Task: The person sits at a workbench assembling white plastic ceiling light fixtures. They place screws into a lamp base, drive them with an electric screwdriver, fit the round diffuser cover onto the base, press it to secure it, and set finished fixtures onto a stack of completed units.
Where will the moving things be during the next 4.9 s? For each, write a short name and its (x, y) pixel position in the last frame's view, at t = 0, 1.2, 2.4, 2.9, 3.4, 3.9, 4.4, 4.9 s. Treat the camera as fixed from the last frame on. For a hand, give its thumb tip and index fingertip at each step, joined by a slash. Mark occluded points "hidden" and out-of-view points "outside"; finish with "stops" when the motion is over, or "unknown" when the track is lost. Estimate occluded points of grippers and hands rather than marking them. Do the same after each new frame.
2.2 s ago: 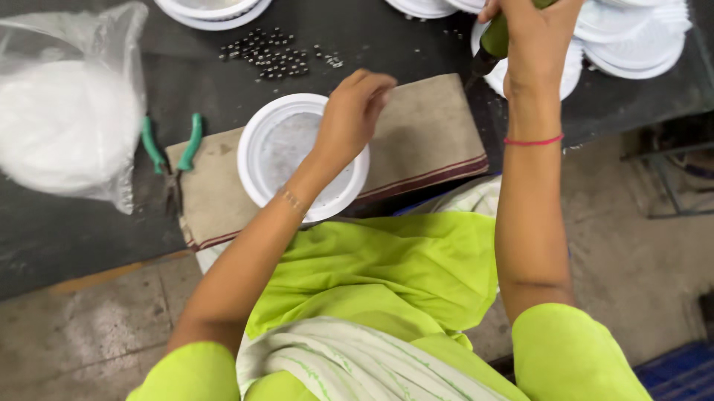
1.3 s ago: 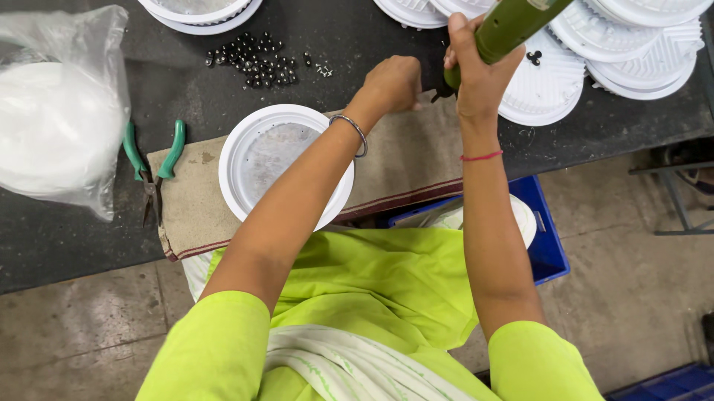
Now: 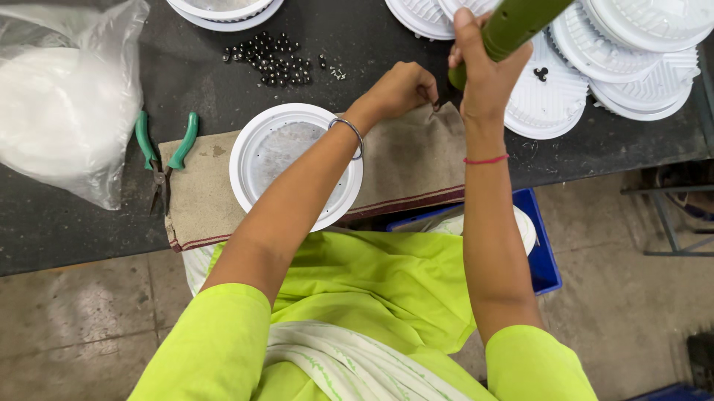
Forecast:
green electric screwdriver: (504, 31) (458, 62) (453, 126) (438, 109) (436, 79) (434, 21) outside (332, 27)
round white diffuser cover: hidden hidden hidden hidden hidden outside (55, 87) (212, 152)
clear plastic bag of diffuser covers: (65, 109) (65, 109) (38, 108) (51, 105) (11, 123) stops
left hand: (425, 99)/(434, 100) (374, 80)/(371, 76) (99, 57)/(95, 39) (106, 65)/(88, 33) outside outside outside (182, 192)/(161, 204)
right hand: (463, 17)/(470, 35) (463, 27)/(478, 47) (491, 87)/(488, 99) (449, 81)/(471, 87) (469, 29)/(469, 41) outside/(459, 20) outside (406, 3)/outside

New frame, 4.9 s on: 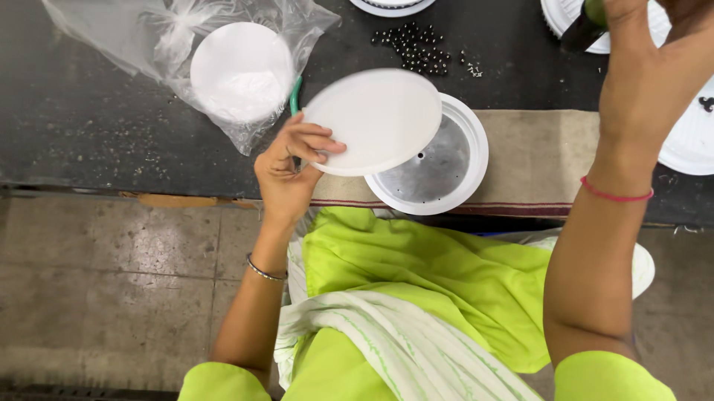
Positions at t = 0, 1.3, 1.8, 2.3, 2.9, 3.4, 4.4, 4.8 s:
green electric screwdriver: (591, 17) (523, 47) stops
round white lamp base: (430, 158) (430, 158) (430, 158) (430, 158) (430, 158) (430, 158) (420, 170) (412, 193)
round white diffuser cover: (370, 121) (406, 194) (411, 193) (425, 157) (423, 152) (422, 153) (420, 188) hidden
left hand: (329, 153)/(315, 160) (338, 210)/(333, 193) (351, 207)/(344, 188) (376, 177)/(367, 156) (379, 182)/(366, 151) (364, 175)/(357, 149) (392, 189)/(371, 153) (384, 216)/(403, 195)
right hand: (613, 8)/outside (467, 206)/(470, 190) (468, 211)/(481, 188) (480, 155)/(486, 138) (475, 149)/(480, 129) (502, 170)/(503, 156) (472, 197)/(501, 144) (431, 214)/(428, 186)

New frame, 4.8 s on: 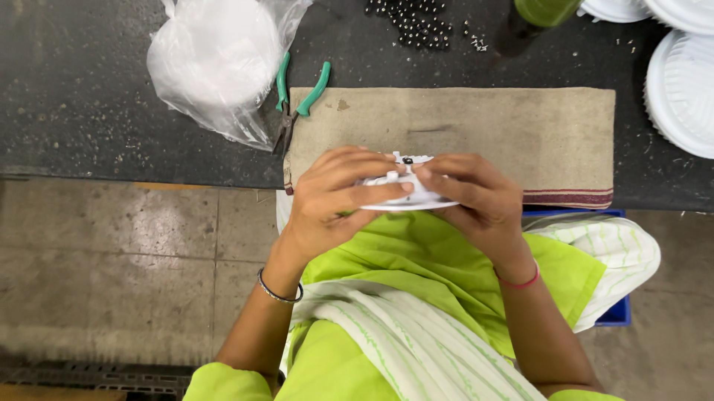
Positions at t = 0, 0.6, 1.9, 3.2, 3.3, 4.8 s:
round white lamp base: (407, 182) (395, 188) (369, 126) (421, 173) (428, 170) (416, 185)
left hand: (378, 204)/(397, 184) (385, 217)/(396, 199) (347, 135)/(335, 111) (396, 202)/(417, 183) (406, 194)/(427, 179) (425, 210)/(426, 172)
right hand: (427, 202)/(424, 173) (415, 210)/(408, 186) (396, 177)/(467, 109) (487, 54)/(487, 46) (490, 50)/(489, 42) (468, 204)/(458, 192)

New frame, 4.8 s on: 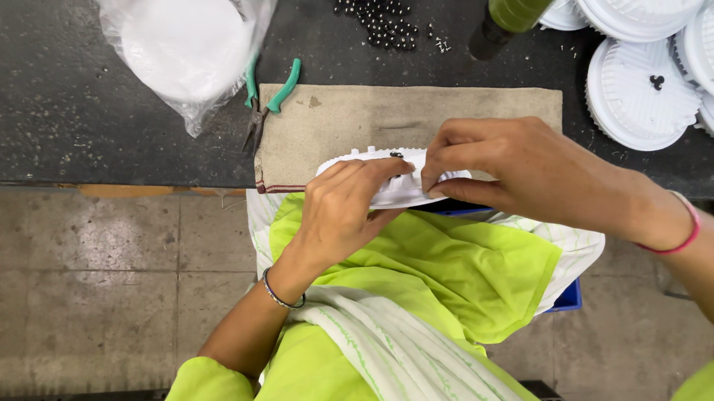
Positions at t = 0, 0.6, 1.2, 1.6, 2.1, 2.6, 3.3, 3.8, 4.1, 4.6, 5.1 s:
green electric screwdriver: (511, 16) (511, 16) (511, 16) outside (548, 113) (552, 99) (544, 74) (597, 14) outside stops
round white lamp base: (393, 178) (399, 173) (400, 162) (394, 153) (390, 147) (388, 148) (390, 136) (394, 154) (359, 137) (377, 134) (382, 183)
small silver screw: hidden (419, 174) (406, 167) (405, 159) (403, 147) (401, 150) hidden hidden hidden hidden hidden
left hand: (400, 205)/(401, 166) (395, 200)/(403, 164) (389, 185)/(396, 159) (390, 170)/(391, 139) (388, 166)/(394, 136) (386, 166)/(397, 136) (399, 154)/(371, 79) (394, 173)/(388, 128) (343, 146)/(318, 110) (332, 159)/(268, 93) (369, 200)/(386, 182)
right hand: (443, 196)/(433, 185) (429, 180)/(428, 166) (475, 103)/(497, 84) outside (582, 24)/(569, 50) (589, 28)/(565, 67) outside/(571, 52) outside (535, 94)/(538, 76) (410, 171)/(427, 139) (399, 195)/(414, 155)

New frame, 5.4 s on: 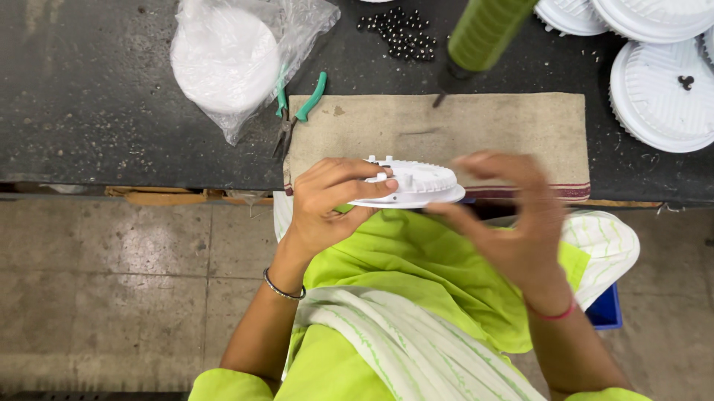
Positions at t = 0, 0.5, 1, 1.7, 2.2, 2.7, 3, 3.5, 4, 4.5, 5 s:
green electric screwdriver: (483, 36) (483, 36) (483, 36) (483, 36) (483, 36) (483, 36) (483, 36) (512, 38) (543, 41) (577, 44) (571, 122)
round white lamp base: (402, 184) (406, 185) (410, 175) (407, 174) (408, 174) (409, 176) (406, 179) (405, 180) (407, 172) (407, 169) (403, 160)
small silver screw: hidden hidden hidden (476, 58) hidden hidden hidden (404, 186) (403, 178) (409, 175) (412, 165)
left hand: (379, 203)/(391, 185) (387, 204)/(393, 184) (390, 194)/(401, 173) (388, 194)/(397, 171) (388, 194)/(396, 171) (386, 196)/(400, 175) (385, 197)/(395, 179) (391, 196)/(393, 175) (388, 192)/(395, 169) (394, 187)/(402, 160) (395, 180)/(407, 153)
right hand: (435, 199)/(476, 159) (549, 70)/(569, 56) (466, 59)/(471, 56) (481, 59)/(482, 55) (472, 57)/(473, 53) (588, 91)/(589, 86) (469, 189)/(465, 174) (423, 193)/(408, 181) (453, 157)/(444, 138) outside/(580, 6) (614, 48)/(592, 70)

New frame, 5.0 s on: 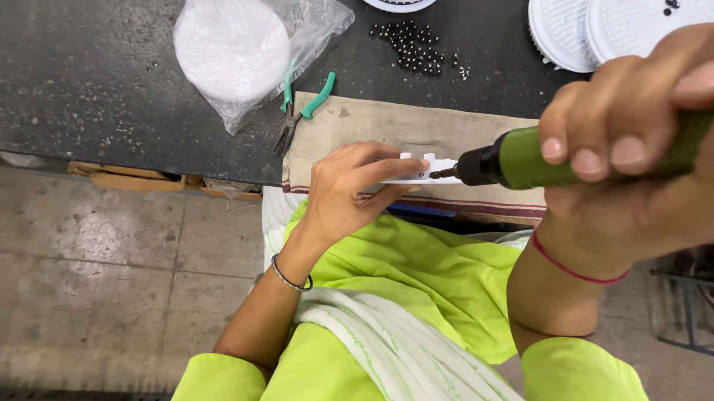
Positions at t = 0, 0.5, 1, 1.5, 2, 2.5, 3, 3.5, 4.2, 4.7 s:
green electric screwdriver: (591, 150) (580, 146) (579, 149) (589, 137) (589, 139) (606, 116) (541, 64) (529, 63) outside outside
round white lamp base: (413, 169) (415, 170) (422, 169) (427, 171) (426, 172) (425, 156) (405, 192) (404, 194) (453, 213) (480, 190)
small silver screw: (422, 175) (426, 174) (433, 175) (441, 175) (428, 184) (416, 192) (404, 201) hidden hidden hidden
left hand: (401, 188)/(420, 162) (399, 190)/(422, 162) (408, 191)/(430, 164) (416, 189)/(439, 163) (416, 194)/(436, 158) (423, 174)/(423, 119) (382, 199)/(398, 172) (373, 202)/(377, 175) (411, 225)/(445, 210) (460, 175)/(453, 144)
right hand: (649, 88)/(620, 105) (639, 71)/(621, 79) (643, 70)/(631, 67) (644, 80)/(644, 63) (644, 81)/(657, 48) (651, 50)/(665, 22) outside/(570, 14) (544, 4)/(548, 34) (495, 187)/(454, 197) (504, 238)/(504, 206)

